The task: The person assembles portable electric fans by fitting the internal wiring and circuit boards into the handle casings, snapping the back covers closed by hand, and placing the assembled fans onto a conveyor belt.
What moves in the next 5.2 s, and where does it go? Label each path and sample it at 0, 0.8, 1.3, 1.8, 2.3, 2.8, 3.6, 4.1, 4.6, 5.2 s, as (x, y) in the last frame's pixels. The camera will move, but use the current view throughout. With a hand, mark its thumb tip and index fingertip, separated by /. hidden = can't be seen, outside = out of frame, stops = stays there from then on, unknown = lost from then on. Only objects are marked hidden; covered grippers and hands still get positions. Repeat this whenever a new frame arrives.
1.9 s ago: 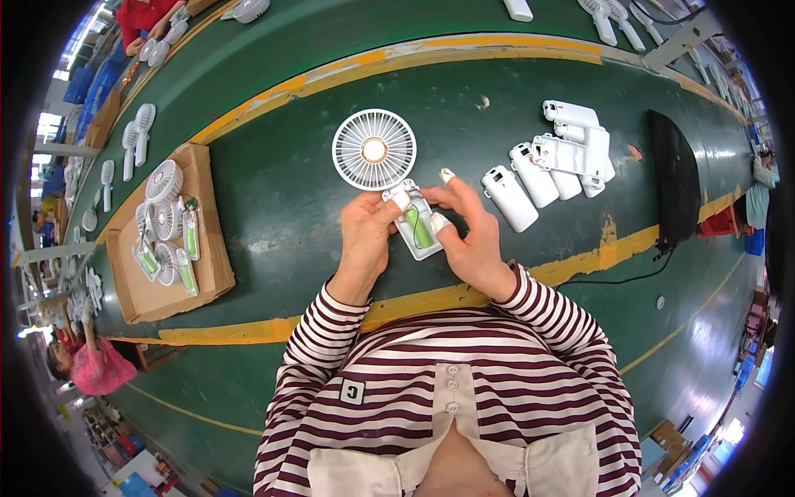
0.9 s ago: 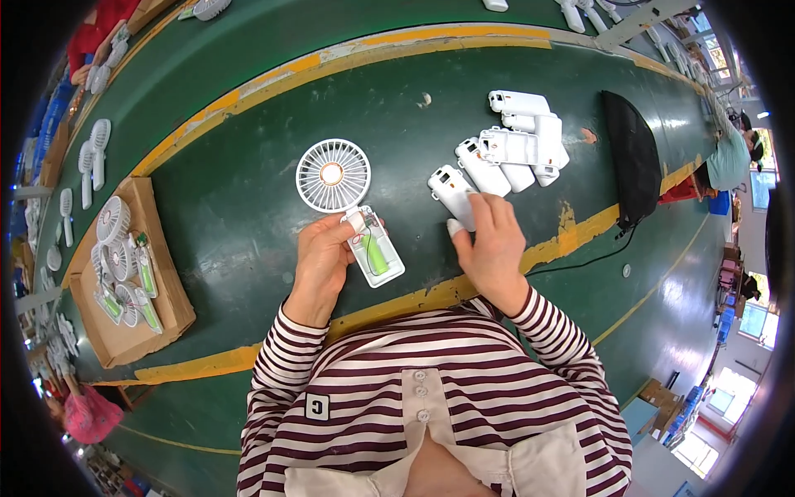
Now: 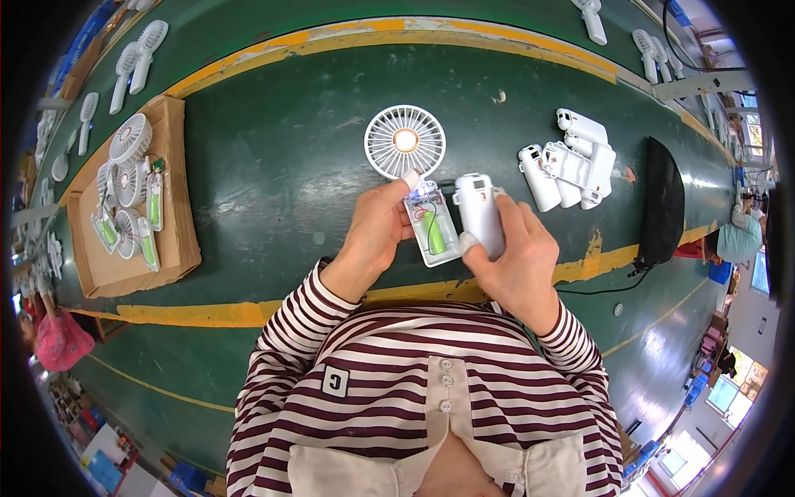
white handheld fan: (416, 178) (399, 174) (410, 175) (458, 176) (491, 186) (511, 195) outside outside stops
white plastic handle cover: (479, 215) (424, 216) (427, 220) (453, 225) (472, 235) (493, 238) (397, 13) outside stops
white handheld fan: (129, 143) (129, 143) (129, 143) (129, 143) (129, 143) (129, 143) (129, 143) (129, 143) (135, 141) (144, 136)
left hand: (409, 180)/(426, 184) (396, 168)/(424, 175) (420, 182)/(430, 184) (414, 182)/(429, 178) (424, 187)/(435, 180) (446, 208)/(448, 176) (378, 29)/(375, 23) outside (121, 179)/(113, 166) (111, 127)/(127, 122)
right hand: (479, 239)/(502, 197) (431, 242)/(448, 201) (428, 237)/(444, 201) (427, 216)/(424, 217) (425, 226)/(419, 216) (427, 227)/(430, 203) (398, 183)/(402, 160) (419, 164)/(415, 146) (421, 161)/(416, 146) (388, 175)/(372, 169)

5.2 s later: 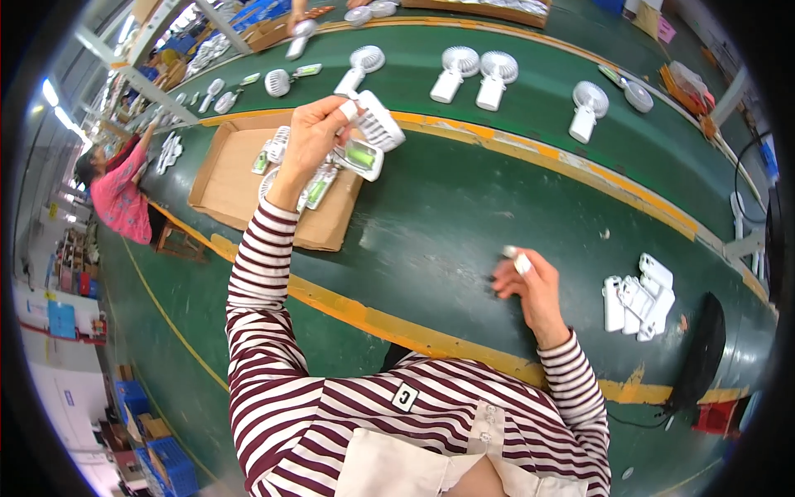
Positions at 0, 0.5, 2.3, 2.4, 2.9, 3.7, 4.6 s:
white handheld fan: (369, 134) (554, 278) (557, 287) (557, 287) (543, 254) (542, 279) (548, 277)
left hand: (353, 108)/(364, 115) (547, 266)/(548, 267) (555, 304)/(552, 302) (556, 304)/(553, 302) (541, 256)/(543, 267) (537, 287)/(543, 295) (538, 268)/(548, 278)
right hand: (519, 258)/(506, 251) (589, 270)/(580, 258) (591, 247)/(582, 241) (591, 247)/(583, 241) (555, 309)/(570, 293) (547, 297)/(552, 289) (562, 300)/(564, 291)

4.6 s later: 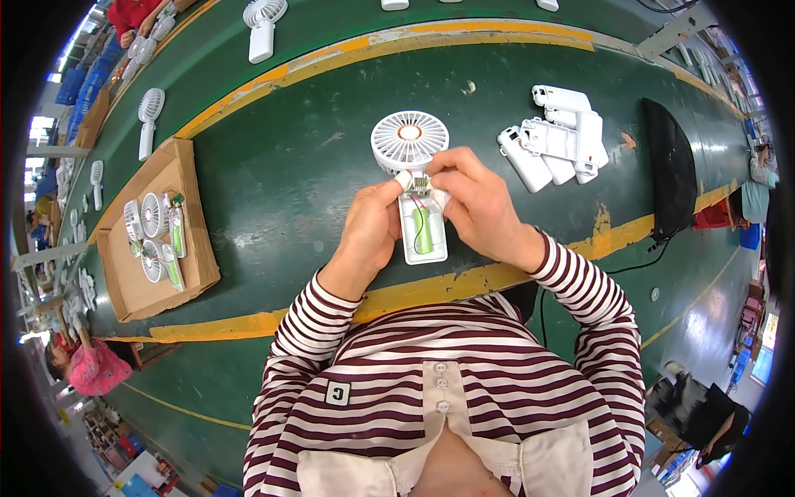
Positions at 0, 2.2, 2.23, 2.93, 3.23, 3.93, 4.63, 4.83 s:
white handheld fan: (416, 178) (423, 183) (423, 184) (422, 187) (425, 187) (431, 185) (428, 186) (425, 188)
left hand: (398, 176)/(421, 178) (412, 192)/(432, 195) (413, 191)/(432, 195) (426, 224)/(439, 207) (431, 239)/(443, 203) (434, 233)/(443, 208) (429, 213)/(436, 203) (426, 214)/(435, 204)
right hand: (445, 196)/(438, 187) (457, 208)/(441, 193) (457, 208)/(442, 193) (450, 221)/(442, 206) (448, 223)/(446, 213) (457, 222)/(445, 201) (453, 227)/(448, 210) (449, 226)/(448, 214)

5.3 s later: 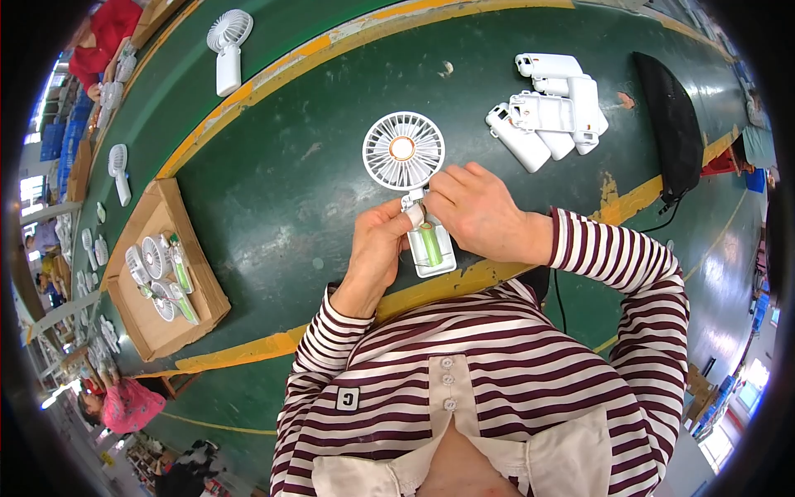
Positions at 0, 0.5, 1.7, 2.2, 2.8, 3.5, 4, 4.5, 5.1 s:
white handheld fan: (414, 186) (409, 187) (419, 241) (423, 246) (354, 176) (377, 176) (383, 180) (391, 181) (405, 184)
white plastic handle cover: (542, 113) (542, 113) (542, 113) (542, 113) (542, 113) (542, 113) (542, 113) (520, 118) (487, 206)
left hand: (418, 209)/(430, 202) (418, 202)/(430, 199) (429, 276)/(438, 257) (432, 273)/(439, 256) (375, 183)/(386, 171) (391, 187)/(398, 176) (392, 193)/(404, 184) (396, 193)/(411, 185) (416, 195)/(427, 189)
right hand: (444, 216)/(438, 208) (445, 209)/(435, 200) (430, 226)/(418, 171) (441, 234)/(425, 173) (414, 227)/(415, 213) (419, 250)/(402, 220) (510, 170)/(504, 139) (549, 144)/(531, 109) (498, 229)/(497, 181)

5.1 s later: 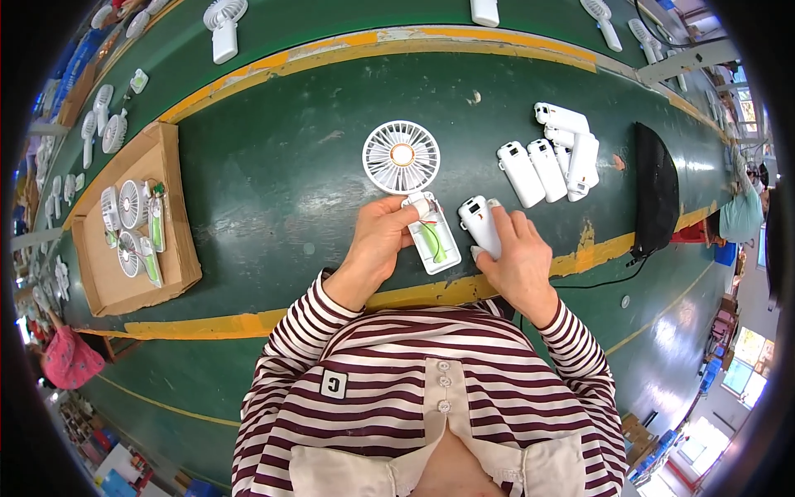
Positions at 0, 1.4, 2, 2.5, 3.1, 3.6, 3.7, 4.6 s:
white handheld fan: (412, 191) (407, 188) (415, 184) (423, 185) (420, 195) (456, 59) (462, 14) outside
white plastic handle cover: (482, 229) (425, 225) (435, 230) (443, 231) (437, 236) (429, 95) (436, 43) (528, 0)
white handheld fan: (121, 121) (121, 121) (121, 121) (121, 121) (121, 121) (121, 121) (121, 121) (235, 13)
left hand: (421, 204)/(430, 202) (423, 193)/(433, 197) (421, 200)/(433, 182) (428, 201)/(436, 183) (429, 214)/(434, 186) (438, 89)/(433, 78) (448, 49)/(432, 28) (239, 60)/(210, 40)
right hand: (487, 251)/(497, 208) (425, 246)/(440, 214) (412, 240)/(421, 221) (419, 237)/(417, 227) (425, 233)/(416, 223) (434, 249)/(436, 222) (433, 250)/(433, 225) (449, 244)/(437, 227)

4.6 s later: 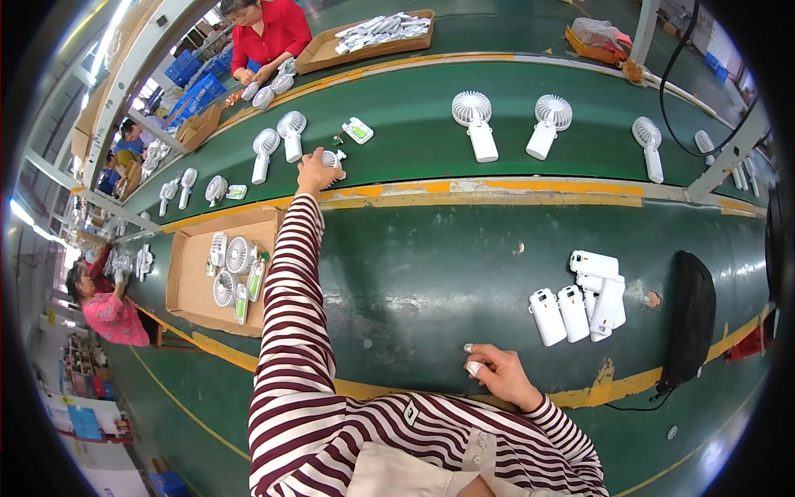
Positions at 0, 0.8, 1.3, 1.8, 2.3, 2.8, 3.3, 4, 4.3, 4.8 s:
white handheld fan: (337, 152) (444, 366) (502, 315) (486, 336) (477, 328) (450, 309) (472, 330) (464, 319) (465, 315) (471, 320)
left hand: (341, 175)/(319, 149) (449, 331)/(480, 334) (439, 343)/(442, 329) (454, 321)/(468, 327) (469, 350)/(478, 336) (448, 310)/(458, 315) (469, 338)/(473, 342) (457, 319)/(473, 322) (457, 317)/(473, 317) (458, 312)/(479, 315)
right hand: (474, 366)/(468, 351) (481, 361)/(496, 328) (540, 291)/(547, 267) (527, 321)/(516, 304) (503, 296)/(496, 289) (495, 332)/(501, 312) (467, 345)/(459, 332) (466, 358)/(465, 351) (469, 354)/(467, 349) (493, 331)/(486, 324)

